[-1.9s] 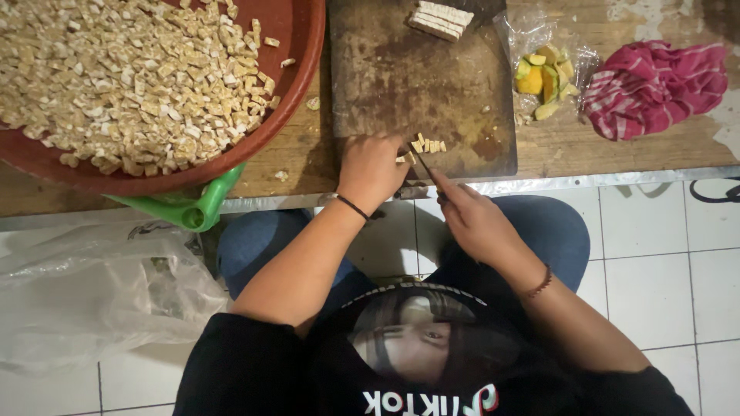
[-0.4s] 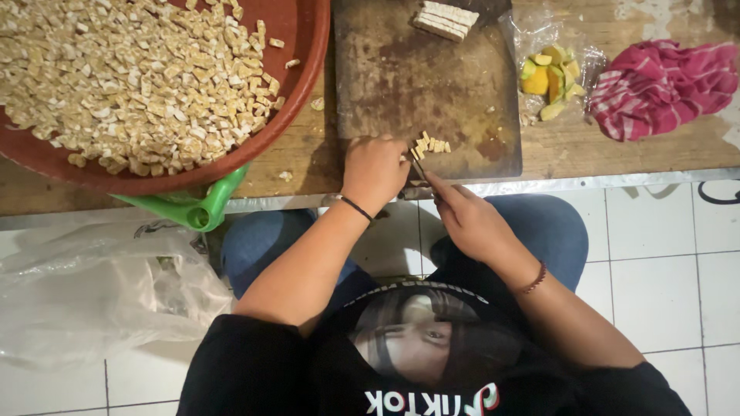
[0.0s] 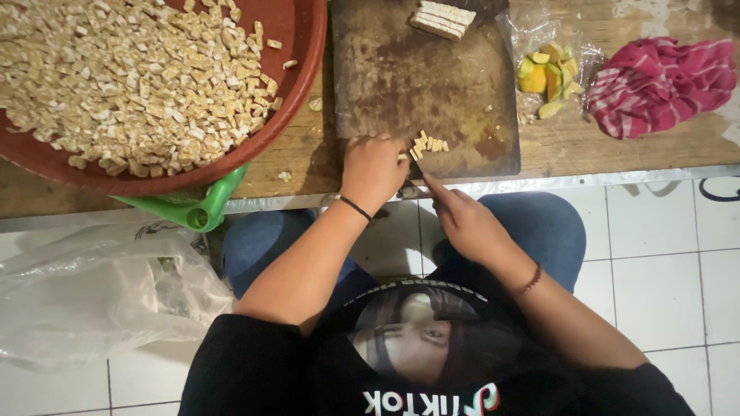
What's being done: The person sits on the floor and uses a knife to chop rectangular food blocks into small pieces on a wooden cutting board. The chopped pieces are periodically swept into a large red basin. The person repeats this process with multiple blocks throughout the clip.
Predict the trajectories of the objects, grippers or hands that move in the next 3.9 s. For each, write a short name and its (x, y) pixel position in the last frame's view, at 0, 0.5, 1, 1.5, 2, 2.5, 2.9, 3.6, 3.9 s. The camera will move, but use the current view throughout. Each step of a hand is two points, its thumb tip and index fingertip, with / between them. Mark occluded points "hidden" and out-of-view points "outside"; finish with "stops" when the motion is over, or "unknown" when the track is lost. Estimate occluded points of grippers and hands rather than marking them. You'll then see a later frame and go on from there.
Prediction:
yellow and black utility knife: (431, 187) (432, 185) (428, 186) (436, 185) (434, 189) (428, 193) (424, 196) (460, 167) (468, 156)
bunch of chopped tempeh pieces: (429, 144) (429, 144) (429, 144) (429, 144) (429, 144) (429, 144) (429, 144) (429, 142) (434, 127)
left hand: (404, 158)/(399, 156) (402, 160)/(397, 155) (403, 158)/(397, 156) (403, 156)/(395, 153) (402, 159)/(401, 155) (404, 161)/(399, 158) (402, 157)/(396, 156) (422, 157)/(422, 124) (433, 132)/(430, 116)
right hand: (440, 208)/(429, 174) (439, 203)/(428, 168) (434, 201)/(423, 167) (446, 203)/(434, 169) (442, 206)/(431, 170) (435, 210)/(424, 174) (432, 212)/(421, 179) (466, 176)/(457, 142) (475, 169)/(466, 132)

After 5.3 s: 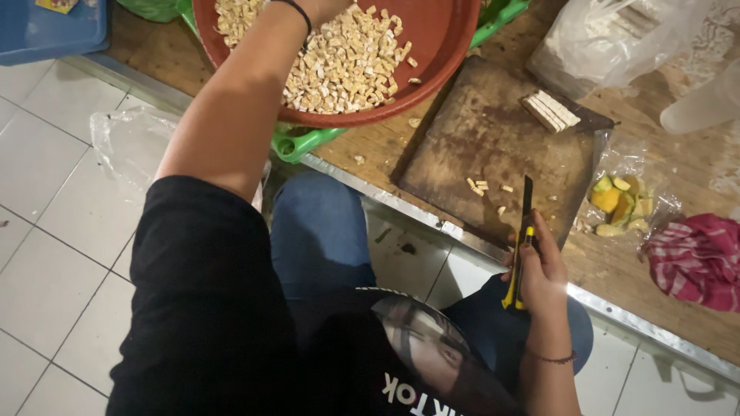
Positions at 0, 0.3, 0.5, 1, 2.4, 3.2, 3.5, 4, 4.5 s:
yellow and black utility knife: (524, 239) (523, 242) (520, 243) (519, 243) (513, 247) (515, 248) (514, 248) (505, 250) (488, 254)
few small tempeh bits: (479, 187) (479, 187) (479, 187) (474, 183) (495, 195) (485, 159) (398, 60) hidden hidden
right hand: (527, 248)/(537, 213) (524, 249)/(536, 216) (520, 253)/(531, 220) (517, 252)/(530, 218) (511, 255)/(524, 222) (513, 256)/(525, 224) (512, 257)/(524, 224) (501, 262)/(515, 229) (484, 267)/(493, 233)

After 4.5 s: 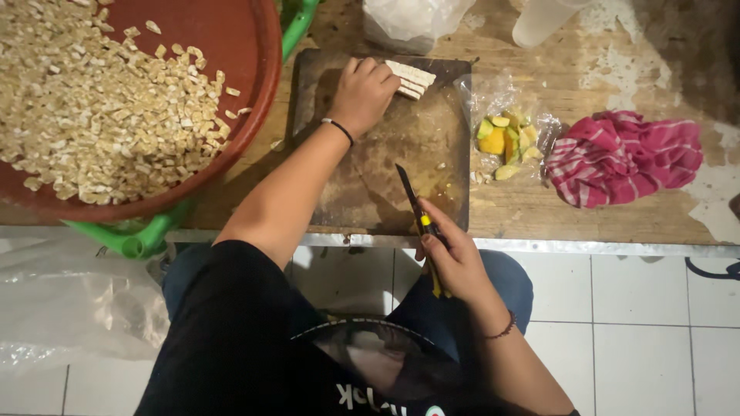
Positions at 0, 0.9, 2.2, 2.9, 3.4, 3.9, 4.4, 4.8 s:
yellow and black utility knife: (424, 225) (438, 216) (410, 245) (423, 251) (409, 247) (407, 248) (416, 243) (407, 247)
pale tempeh strip: (402, 90) (370, 202) (376, 208) (380, 207) (375, 208) stops
left hand: (395, 84)/(396, 83) (374, 211)/(378, 189) (392, 213)/(390, 209) (397, 213)/(394, 199) (391, 210)/(390, 203) (392, 210)/(387, 204) (390, 211)/(386, 197) (389, 211)/(384, 205)
right hand: (425, 239)/(421, 203) (443, 230)/(436, 191) (413, 268)/(410, 229) (426, 276)/(424, 237) (412, 267)/(409, 227) (413, 268)/(408, 230) (420, 263)/(416, 225) (411, 265)/(406, 227)

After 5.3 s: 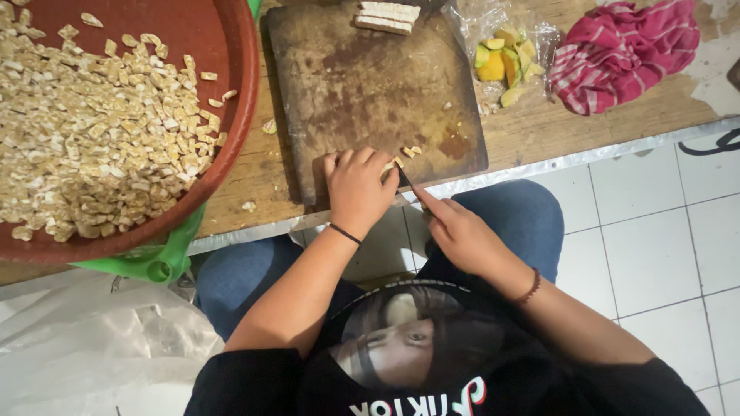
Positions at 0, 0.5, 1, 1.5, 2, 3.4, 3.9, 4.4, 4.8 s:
yellow and black utility knife: (422, 203) (425, 196) (416, 195) (432, 195) (417, 196) (415, 196) (413, 194) (422, 190) (415, 188)
left hand: (395, 170)/(387, 164) (392, 171)/(385, 154) (391, 170)/(385, 163) (395, 168)/(386, 153) (389, 169)/(383, 162) (386, 170)/(380, 164) (387, 167)/(380, 162) (389, 168)/(380, 151) (384, 165)/(377, 151)
right hand: (433, 219)/(418, 184) (434, 214)/(421, 177) (422, 204)/(405, 170) (440, 213)/(429, 178) (427, 211)/(411, 175) (427, 212)/(410, 177) (423, 208)/(408, 175) (432, 205)/(418, 171) (426, 204)/(410, 170)

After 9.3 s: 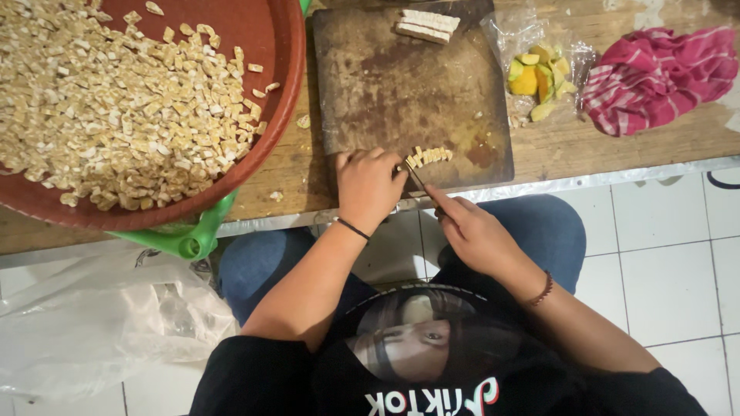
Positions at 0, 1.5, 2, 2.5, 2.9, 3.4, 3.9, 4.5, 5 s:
yellow and black utility knife: (432, 201) (435, 200) (430, 204) (429, 203) (443, 193) (450, 186) (469, 175) (473, 162) (468, 162)
bunch of chopped tempeh pieces: (430, 156) (430, 156) (430, 156) (430, 156) (430, 156) (427, 154) (432, 133) (317, 52) hidden
left hand: (403, 171)/(397, 165) (402, 172)/(399, 165) (400, 172)/(397, 169) (400, 171)/(396, 169) (399, 164)/(397, 151) (410, 166)/(409, 142) (424, 130)/(418, 118) (325, 30)/(315, 29) (93, 26)/(83, 53)
right hand: (444, 218)/(430, 183) (445, 217)/(431, 182) (440, 220)/(426, 185) (440, 217)/(425, 184) (454, 211)/(440, 178) (459, 200)/(448, 165) (478, 186)/(468, 148) (481, 171)/(470, 133) (476, 169)/(468, 129)

